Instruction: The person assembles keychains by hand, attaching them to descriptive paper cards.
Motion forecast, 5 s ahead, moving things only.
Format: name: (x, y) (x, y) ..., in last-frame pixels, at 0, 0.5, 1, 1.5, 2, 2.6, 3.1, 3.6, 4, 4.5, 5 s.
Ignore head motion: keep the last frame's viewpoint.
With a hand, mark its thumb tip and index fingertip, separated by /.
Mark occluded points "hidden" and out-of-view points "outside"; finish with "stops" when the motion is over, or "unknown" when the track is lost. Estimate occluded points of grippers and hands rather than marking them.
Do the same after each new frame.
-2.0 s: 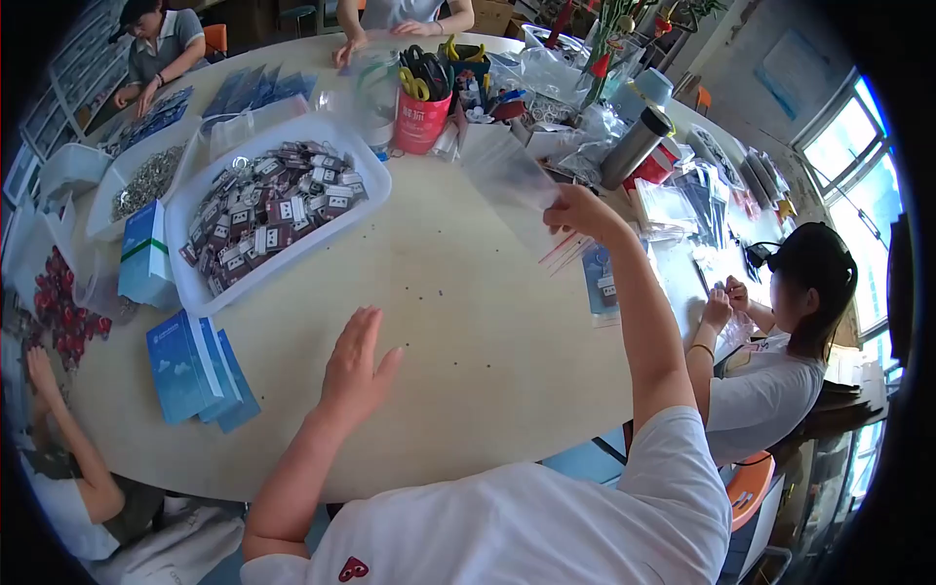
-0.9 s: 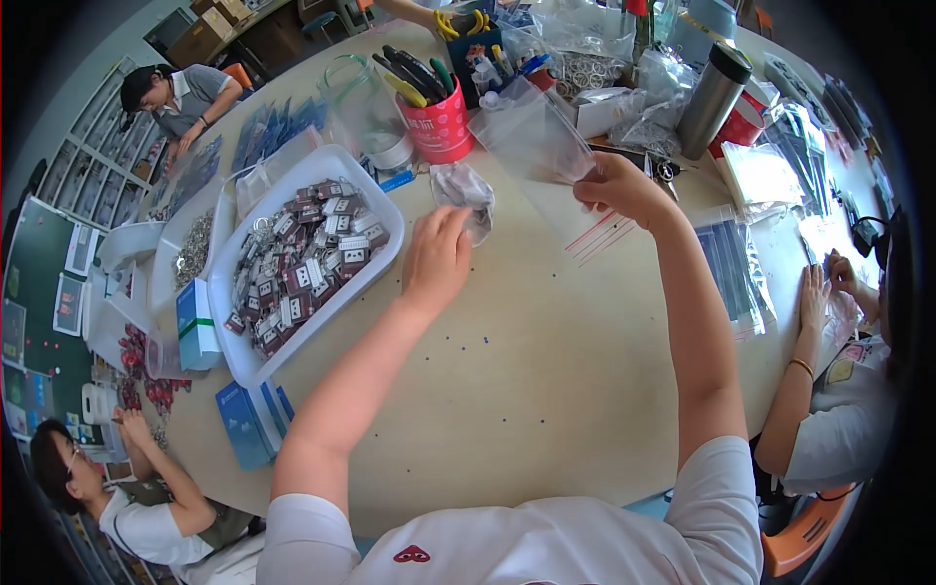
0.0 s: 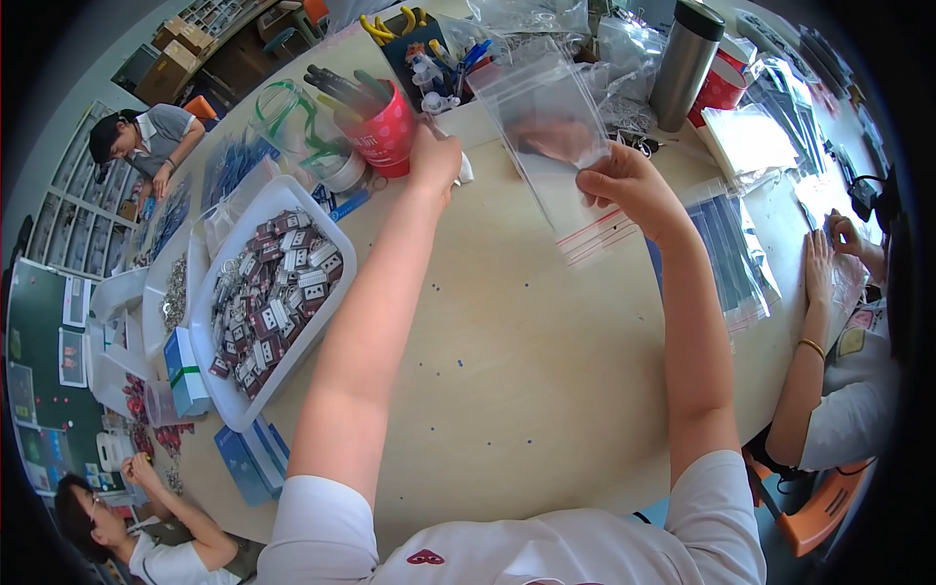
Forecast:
bunch of clear zip bags: (559, 154) (561, 150) (560, 156) (539, 170) (470, 189) (478, 216) (478, 216) (478, 216) (478, 216) (478, 216) (491, 196)
crumpled white cloth: (459, 164) (424, 144) (422, 133) (424, 141) stops
left hand: (452, 143)/(439, 124) (449, 173)/(433, 140) (445, 146)/(439, 137) (478, 324)/(468, 271) (429, 303)/(392, 272) (411, 485)/(379, 432) (450, 541)/(430, 498) (488, 552)/(489, 508) (449, 502)/(429, 452) (444, 491)/(416, 446) (536, 287)/(516, 224)
right hand: (579, 178)/(579, 167) (581, 173)/(582, 164) (575, 176)/(580, 167) (571, 195)/(572, 183) (518, 182)/(512, 169) (408, 410)/(389, 351) (349, 374)/(344, 329) (524, 283)/(529, 247) (375, 423)/(371, 373) (552, 235)/(542, 223) (584, 209)/(562, 190)

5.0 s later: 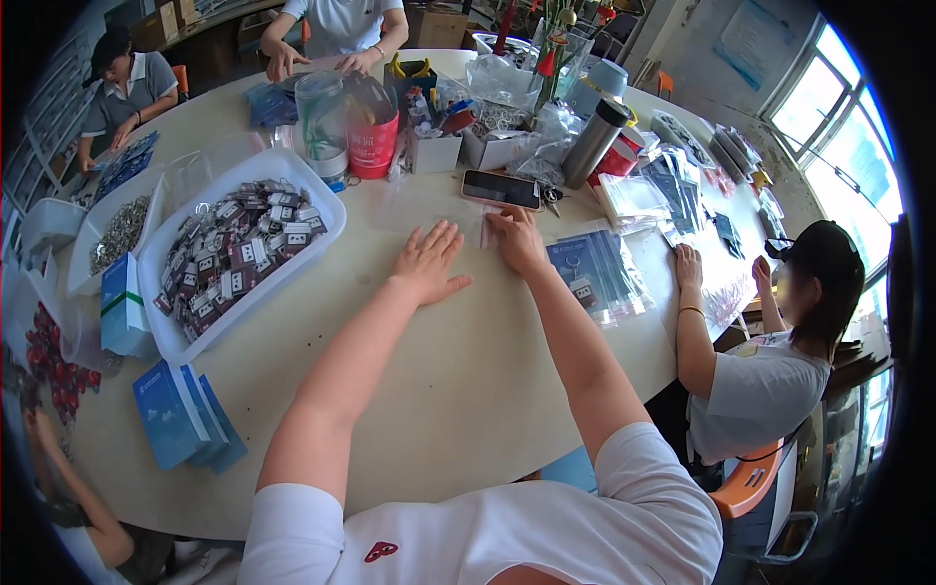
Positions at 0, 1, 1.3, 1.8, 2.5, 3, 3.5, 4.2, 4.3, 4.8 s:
left hand: (467, 278)/(456, 231) (396, 501)/(384, 446) (379, 468)/(373, 411) (380, 473)/(346, 422) (378, 472)/(347, 432) (342, 453)/(297, 409) (352, 432)/(323, 388) (199, 298)/(171, 282) (180, 312)/(160, 301) (187, 302)/(156, 293)
right hand: (504, 233)/(489, 218) (368, 384)/(368, 345) (356, 327)/(356, 295) (528, 196)/(528, 200) (459, 222)/(471, 202) (417, 277)/(404, 256) (353, 340)/(350, 306) (335, 183)/(351, 177) (325, 197)/(334, 190) (350, 205)/(359, 203)

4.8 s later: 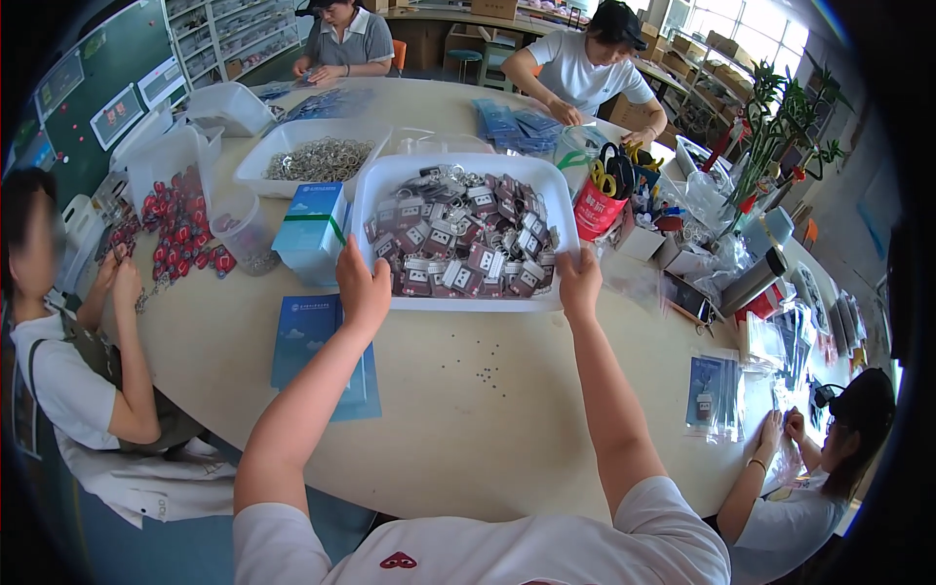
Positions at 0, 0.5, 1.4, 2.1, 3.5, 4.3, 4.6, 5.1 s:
white plastic tray: (464, 234) (458, 203) (453, 184) (454, 197) stops
heap of maroon keychains: (461, 237) (455, 204) (446, 204) (453, 226) (443, 246) (441, 271) stops
blue printed card: (304, 336) (304, 336) (304, 336) (304, 336) (304, 336) (304, 336) (318, 345) (330, 330)
thin stack of blue cards: hidden hidden hidden hidden hidden hidden (321, 354) (332, 338)
left hand: (380, 260)/(349, 235) (448, 290)/(465, 240) (441, 275)/(462, 246) (450, 287)/(452, 287) (441, 324)/(431, 280) (284, 326)/(292, 325) (281, 326)/(309, 325) (274, 329)/(296, 316)
right hand: (563, 254)/(569, 256) (551, 236)/(558, 238) (536, 229)/(553, 233) (546, 273)/(561, 254) (472, 276)/(484, 253) (379, 356)/(374, 339) (336, 352)/(336, 342) (345, 343)/(361, 308)

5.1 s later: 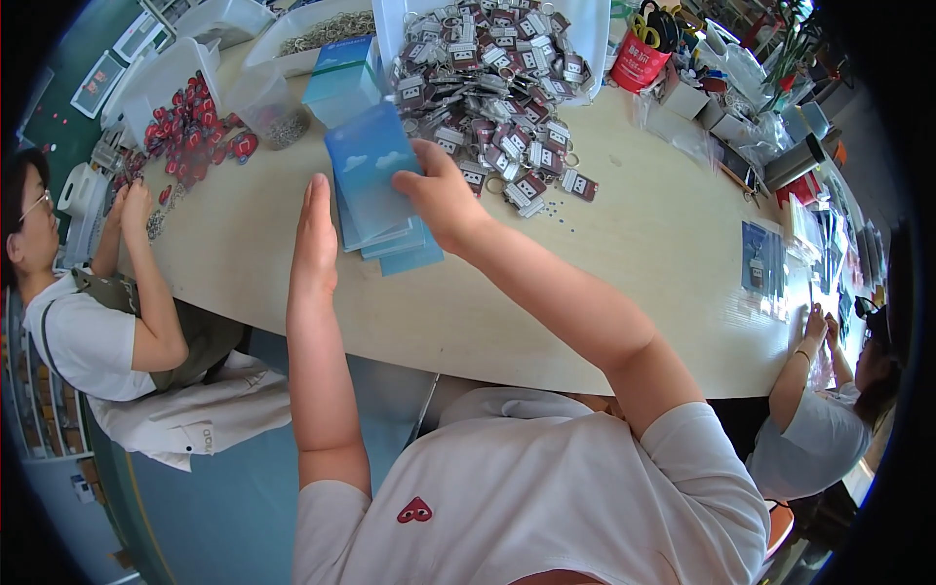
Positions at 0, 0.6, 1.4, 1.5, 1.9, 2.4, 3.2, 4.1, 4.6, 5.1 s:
blue printed card: (376, 168) (540, 290) (540, 276) (543, 271) (563, 273) (553, 290) (603, 260) (601, 243) (609, 235) (676, 198)
blue printed card: hidden hidden hidden hidden hidden hidden (523, 260) (521, 251) (562, 322) (562, 322)
thin stack of blue cards: (379, 175) (539, 298) (546, 315) (546, 315) (543, 291) (528, 302) hidden (558, 309) stops
maroon and white keychain: (579, 184) (579, 184) (632, 280) (633, 284) (628, 270) (623, 255) (604, 265) (604, 282) (617, 266) (643, 219)
left hand: (313, 174)/(334, 167) (541, 358)/(547, 300) (515, 260)/(498, 231) (518, 249)/(498, 228) (529, 247)/(527, 242) (509, 249)/(510, 250) (565, 241)/(578, 246) (560, 236)/(566, 232) (572, 222)/(569, 208) (521, 276)/(494, 225)
right hand: (395, 179)/(407, 146) (587, 221)/(593, 204) (625, 253)/(628, 248) (618, 265)/(617, 259) (616, 285)/(618, 267) (606, 264)/(606, 259) (583, 277)/(591, 252) (581, 271)/(600, 256) (592, 258)/(592, 246) (671, 182)/(676, 171)

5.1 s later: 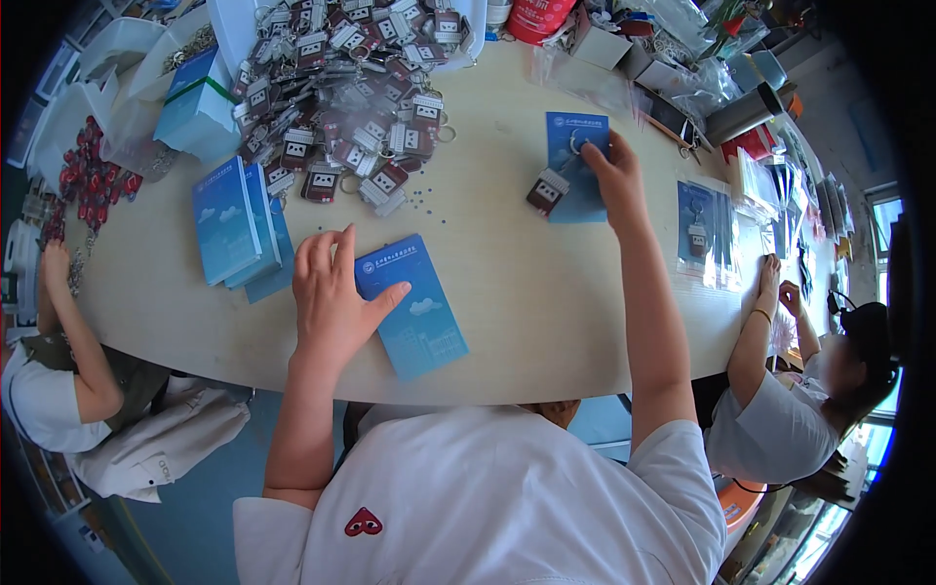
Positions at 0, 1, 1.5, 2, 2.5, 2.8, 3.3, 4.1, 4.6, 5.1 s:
blue printed card: (581, 167) (602, 143) stops
blue printed card: (412, 304) (398, 276) (397, 287) (414, 259) (418, 251) (420, 245) (427, 236) (441, 227) (435, 234) (440, 242)
maroon and white keychain: (547, 192) (587, 147) stops
maroon and white keychain: hidden (506, 176) (492, 250) (442, 232) (448, 245) (454, 242) (451, 237) (474, 232) (482, 228) (477, 235)
left hand: (393, 282)/(353, 229) (368, 242)/(352, 232) (360, 226)/(349, 226) (375, 202)/(378, 208) (380, 189)/(365, 193) (381, 185)/(361, 189) (391, 184)/(369, 189) (415, 185)/(417, 178) (418, 196)/(414, 189) (413, 200)/(410, 195)
right hand: (582, 144)/(591, 129) (496, 146)/(490, 146) (462, 210)/(453, 201) (411, 234)/(412, 208) (418, 242)/(427, 233) (423, 240)/(427, 228) (422, 238)/(429, 229) (446, 229)/(456, 220) (447, 228)/(460, 208) (441, 237)/(452, 212)

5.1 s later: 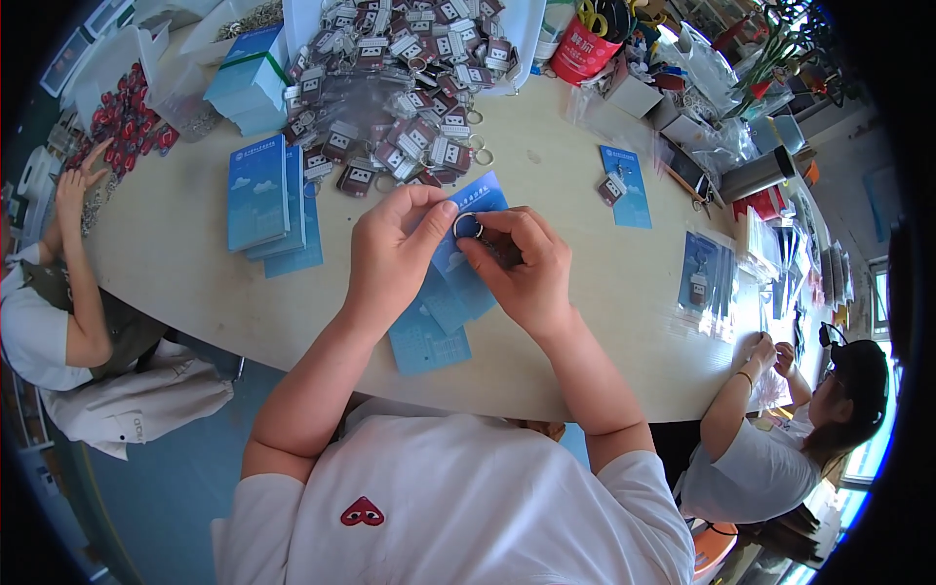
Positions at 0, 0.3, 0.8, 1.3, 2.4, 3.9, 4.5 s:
blue printed card: (468, 249) (469, 245) (470, 246) (489, 252) (456, 251) (468, 247) (482, 243)
maroon and white keychain: (502, 249) (507, 241) (541, 272) (537, 273) (545, 269) (500, 269) (501, 291)
left hand: (450, 206)/(447, 201) (455, 201)/(449, 194) (458, 217)/(448, 205) (476, 259)/(464, 260) (447, 230)/(447, 226) (441, 213)/(462, 223) (460, 225)/(475, 218)
right hand: (468, 245)/(483, 223) (469, 242)/(487, 221) (527, 197)/(523, 196) (535, 191)/(518, 214) (551, 205)/(540, 181) (466, 247)/(489, 239) (487, 244)/(507, 231)

